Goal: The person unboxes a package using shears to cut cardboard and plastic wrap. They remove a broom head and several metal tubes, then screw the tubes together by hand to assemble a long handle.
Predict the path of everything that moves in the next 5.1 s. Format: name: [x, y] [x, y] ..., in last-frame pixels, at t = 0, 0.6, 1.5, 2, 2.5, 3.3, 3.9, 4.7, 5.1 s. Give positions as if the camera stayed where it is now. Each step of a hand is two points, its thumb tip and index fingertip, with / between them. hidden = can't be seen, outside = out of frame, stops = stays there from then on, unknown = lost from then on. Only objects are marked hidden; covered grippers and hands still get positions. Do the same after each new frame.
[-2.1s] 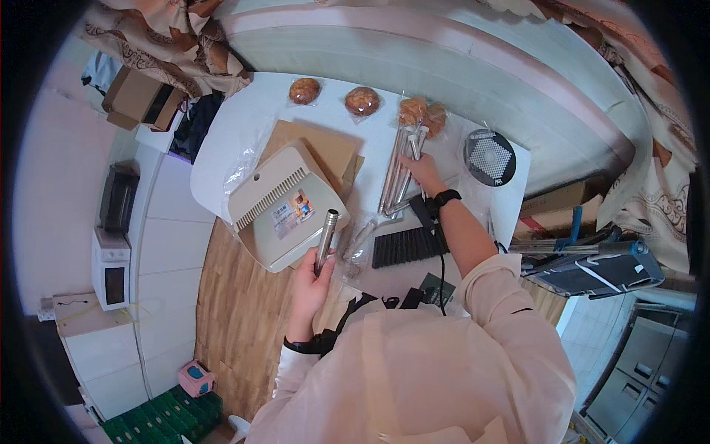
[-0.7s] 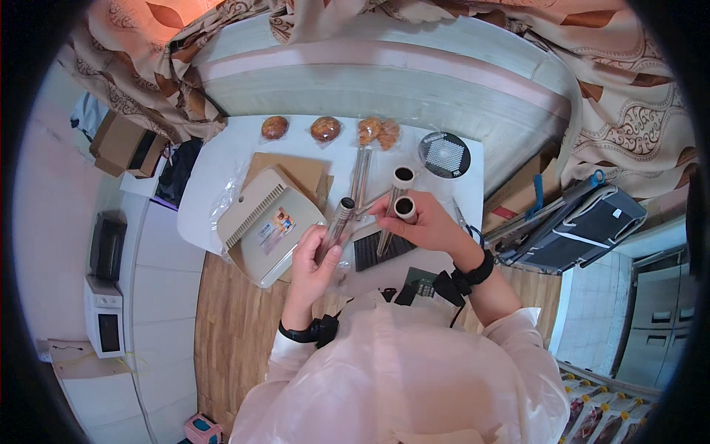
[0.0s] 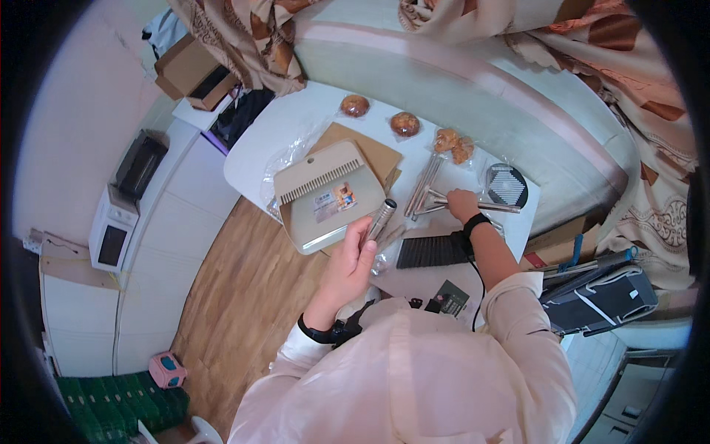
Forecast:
steel handle tube: [372, 231] [360, 237] [338, 253] [339, 250] [345, 246] [419, 233] [454, 237] [517, 269] [510, 267]
steel handle tube: [477, 204] [499, 209] [501, 237] [501, 254] [489, 258] [528, 165] [569, 230] [592, 310] [592, 299]
broom head with black bristles: [433, 244] [433, 244] [433, 244] [433, 244] [433, 244] [433, 244] [433, 244] [449, 244] [447, 252]
left hand: [375, 244]/[370, 220] [384, 239]/[398, 215] [391, 256]/[405, 235] [395, 265]/[393, 248] [400, 261]/[390, 250] [443, 227]/[439, 216] [363, 259]/[362, 254] [429, 243]/[420, 225] [423, 258]/[417, 238]
right hand: [447, 204]/[453, 201] [463, 225]/[464, 206] [451, 250]/[457, 243] [453, 263]/[461, 253] [449, 267]/[458, 256] [488, 216]/[484, 200] [540, 230]/[528, 225] [579, 299]/[573, 290] [570, 289]/[564, 281]

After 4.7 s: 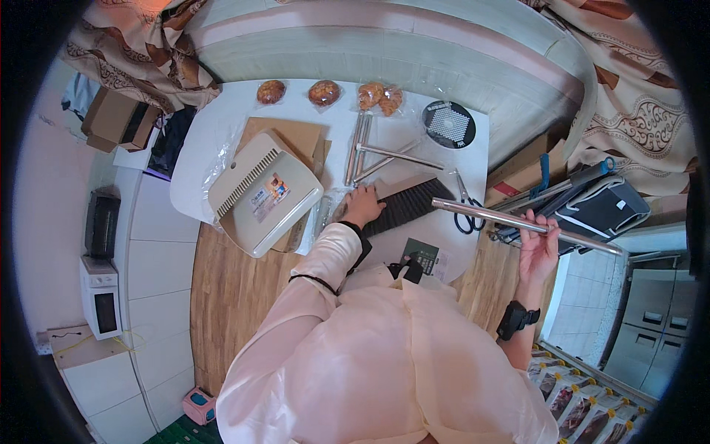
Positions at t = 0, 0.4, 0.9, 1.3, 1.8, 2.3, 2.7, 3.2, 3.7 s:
steel handle tube: [479, 212] [472, 211] [481, 220] [484, 229] [487, 230] [480, 232] [458, 224] [476, 227] [464, 230]
steel handle tube: [577, 239] [575, 226] [579, 232] [582, 220] [585, 207] [581, 201] [550, 223] [531, 225] [545, 242]
broom head with black bristles: [404, 201] [404, 209] [400, 217] [397, 225] stops
left hand: [384, 206]/[370, 190] [383, 223]/[371, 204] [382, 231]/[375, 210] [374, 238]/[367, 227] [316, 255]/[303, 245] [333, 245]/[324, 241] [326, 235]/[318, 223] [373, 239]/[364, 227] [369, 195]/[361, 193]
right hand: [558, 230]/[549, 221] [546, 221]/[536, 213] [543, 226]/[535, 219] [540, 223]/[530, 219] [534, 215]/[526, 213] [520, 215]/[512, 214] [535, 219]/[524, 216] [539, 224]/[529, 221] [529, 234]/[518, 233]

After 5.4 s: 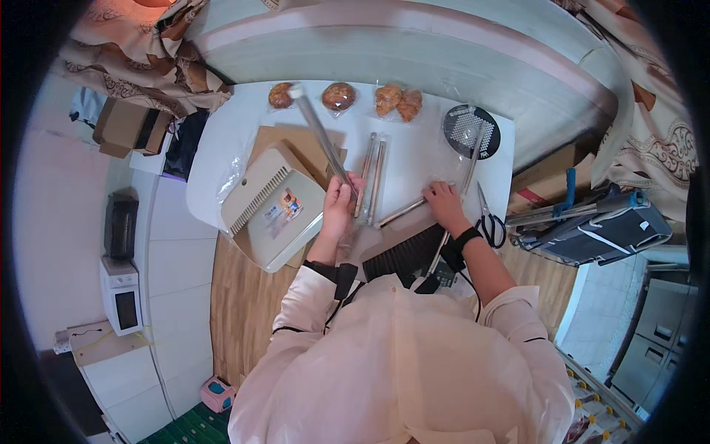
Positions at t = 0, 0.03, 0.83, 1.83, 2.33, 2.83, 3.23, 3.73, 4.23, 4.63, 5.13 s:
steel handle tube: [325, 142] [320, 141] [303, 160] [359, 169] [386, 226] [383, 249] [389, 246] [389, 258] [386, 257] [404, 284] [390, 252]
steel handle tube: [413, 205] [412, 205] [468, 198] [533, 210] [626, 226] [607, 223] [579, 186] [550, 191] [535, 188] [545, 201] [541, 199]
left hand: [348, 183]/[354, 177] [347, 183]/[353, 176] [341, 187]/[346, 176] [370, 224]/[383, 206] [352, 252]/[365, 238] [350, 259]/[352, 241] [355, 256]/[355, 242] [352, 267]/[350, 256] [333, 253]/[328, 245] [353, 286]/[349, 301] [345, 243]/[331, 231]
right hand: [432, 198]/[427, 190] [431, 198]/[426, 190] [478, 220]/[487, 212] [511, 209]/[497, 199] [643, 216]/[632, 187] [584, 219]/[558, 200] [553, 189]/[524, 190] [586, 155]/[563, 181] [555, 153]/[543, 178] [562, 161]/[550, 197] [556, 171]/[544, 193]

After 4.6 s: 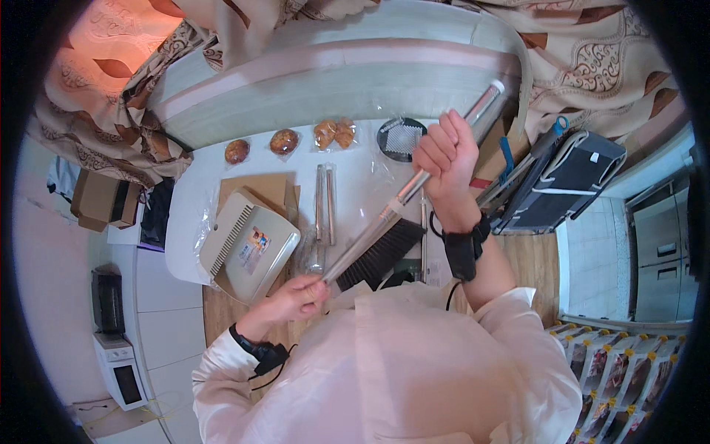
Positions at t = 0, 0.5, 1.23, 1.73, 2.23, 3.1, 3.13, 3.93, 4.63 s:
steel handle tube: [355, 250] [334, 224] [328, 233] [330, 227] [323, 214] [329, 244] [329, 244] [317, 237] [297, 229]
steel handle tube: [449, 144] [458, 154] [446, 147] [466, 151] [455, 138] [460, 159] [458, 165] [482, 156] [467, 159]
left hand: [322, 283]/[323, 300] [305, 246]/[292, 240] [323, 256]/[307, 257] [315, 248]/[299, 246] [316, 236]/[297, 236] [335, 253]/[320, 258] [332, 250]/[315, 254] [331, 245]/[318, 238] [322, 233]/[289, 229]
right hand: [456, 113]/[458, 144] [467, 130]/[462, 150] [457, 113]/[458, 144] [483, 117]/[479, 149] [470, 109]/[469, 141] [476, 124]/[469, 162] [471, 127]/[466, 164] [516, 122]/[503, 161] [488, 119]/[491, 160]

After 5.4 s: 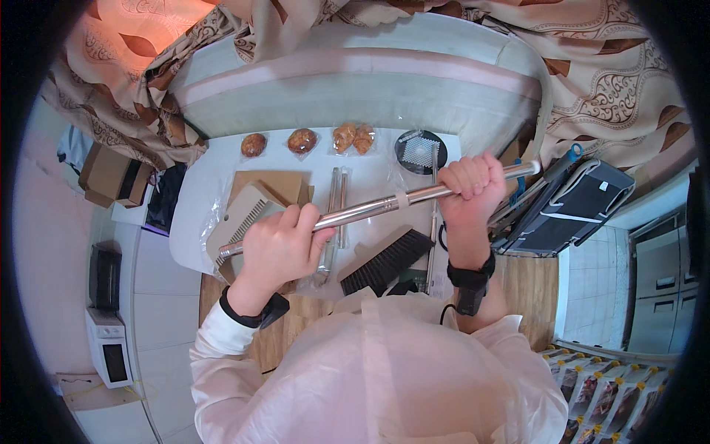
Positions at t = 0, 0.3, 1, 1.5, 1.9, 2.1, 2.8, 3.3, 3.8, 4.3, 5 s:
steel handle tube: [311, 225] [311, 226] [326, 227] [365, 223] [373, 223] [379, 231] stops
steel handle tube: [472, 182] [471, 184] [456, 130] [421, 158] [406, 161] [413, 166] stops
steel handle tube: [333, 198] [333, 198] [333, 198] [333, 198] [336, 196] [338, 192] [332, 191] [374, 195] [371, 214] [437, 194] [391, 213]
steel handle tube: [344, 203] [344, 203] [344, 203] [344, 203] [344, 203] [344, 203] [358, 190] [405, 183] [423, 208] [485, 204] [444, 220]
clear plastic sleeve: hidden hidden hidden [346, 197] [346, 197] [346, 197] [352, 168] [405, 167] [345, 233] [335, 172] [344, 174]
left hand: [332, 231]/[308, 227] [330, 232]/[316, 224] [338, 237]/[325, 230] [340, 221]/[326, 211] [342, 217]/[328, 210] [341, 215]/[337, 213] [339, 213]/[349, 205] [372, 218]/[368, 201] [359, 227]/[360, 232] [342, 181]/[319, 179] [370, 240]/[374, 207]
right hand: [491, 151]/[491, 186] [487, 154]/[486, 189] [453, 147]/[437, 142] [395, 189]/[394, 194] [393, 201]/[396, 200] [395, 198]/[402, 188] [356, 219]/[355, 196] [393, 179]/[391, 182] [405, 177]/[402, 186] [499, 170]/[486, 171] [456, 183]/[444, 186]

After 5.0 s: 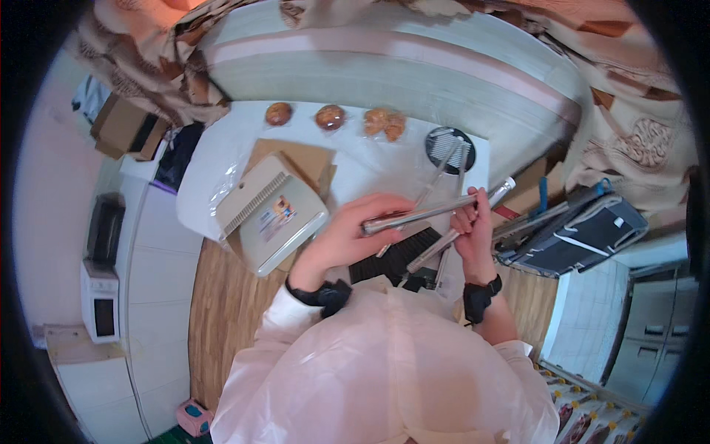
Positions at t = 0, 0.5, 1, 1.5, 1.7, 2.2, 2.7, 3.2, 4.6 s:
steel handle tube: [419, 214] [411, 212] [385, 237] [359, 250] [360, 251] [345, 250] [331, 256] [333, 288] [336, 269]
steel handle tube: [463, 225] [447, 203] [503, 198] [488, 205] [509, 202] [475, 226] [479, 224] [452, 280] [459, 266]
left hand: [392, 237]/[400, 204] [409, 226]/[414, 192] [382, 235]/[391, 211] [391, 242]/[408, 215] [386, 237]/[402, 209] [374, 237]/[394, 210] [376, 247]/[390, 224] [382, 297]/[371, 285] [369, 277]/[349, 269]
right hand: [480, 190]/[468, 192] [431, 195]/[428, 182] [555, 183]/[541, 187] [546, 185]/[526, 190] [536, 184]/[514, 192] [446, 233]/[451, 217] [445, 236]/[450, 224] [419, 289]/[429, 282] [424, 270]/[436, 266]

